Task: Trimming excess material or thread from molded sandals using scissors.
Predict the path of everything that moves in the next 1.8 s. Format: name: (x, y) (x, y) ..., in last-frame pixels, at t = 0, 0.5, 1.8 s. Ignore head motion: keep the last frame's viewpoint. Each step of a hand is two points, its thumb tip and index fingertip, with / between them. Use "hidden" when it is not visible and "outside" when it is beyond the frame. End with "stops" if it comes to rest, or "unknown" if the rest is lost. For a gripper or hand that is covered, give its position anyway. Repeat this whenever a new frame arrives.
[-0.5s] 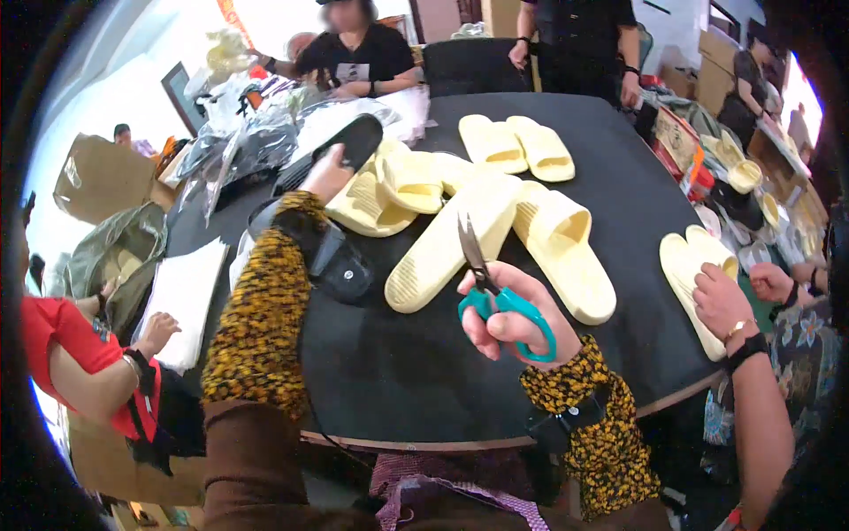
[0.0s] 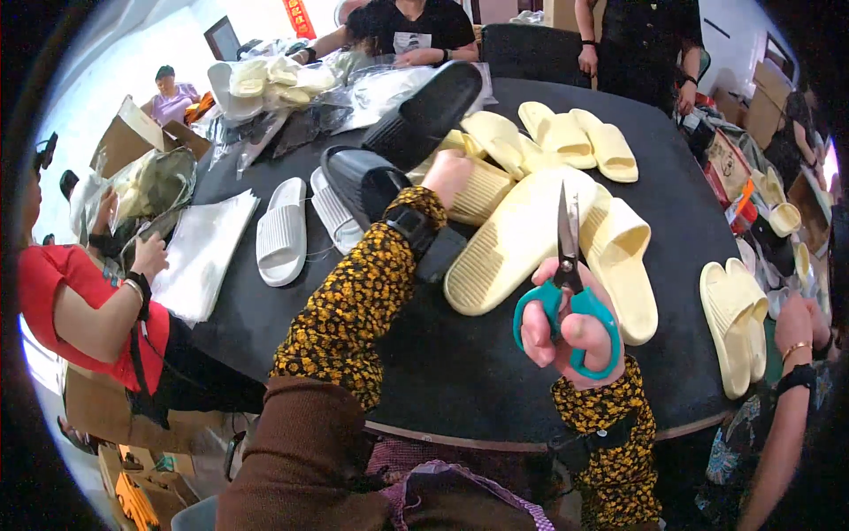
teal-handled scissors: (568, 285) (588, 271) (502, 282)
pair of black sandals: (395, 149) (523, 141) (339, 195)
pale yellow sandal: (515, 239) (614, 246) (614, 274)
pale yellow sandal: (478, 192) hidden (585, 219)
pale yellow sandal: (497, 139) (610, 162) (639, 169)
left hand: (471, 161)/(477, 166) (589, 184)/(596, 190) (310, 67)/(327, 68)
right hand: (570, 322)/(534, 274) (599, 314)/(553, 252) (489, 294)/(482, 272)

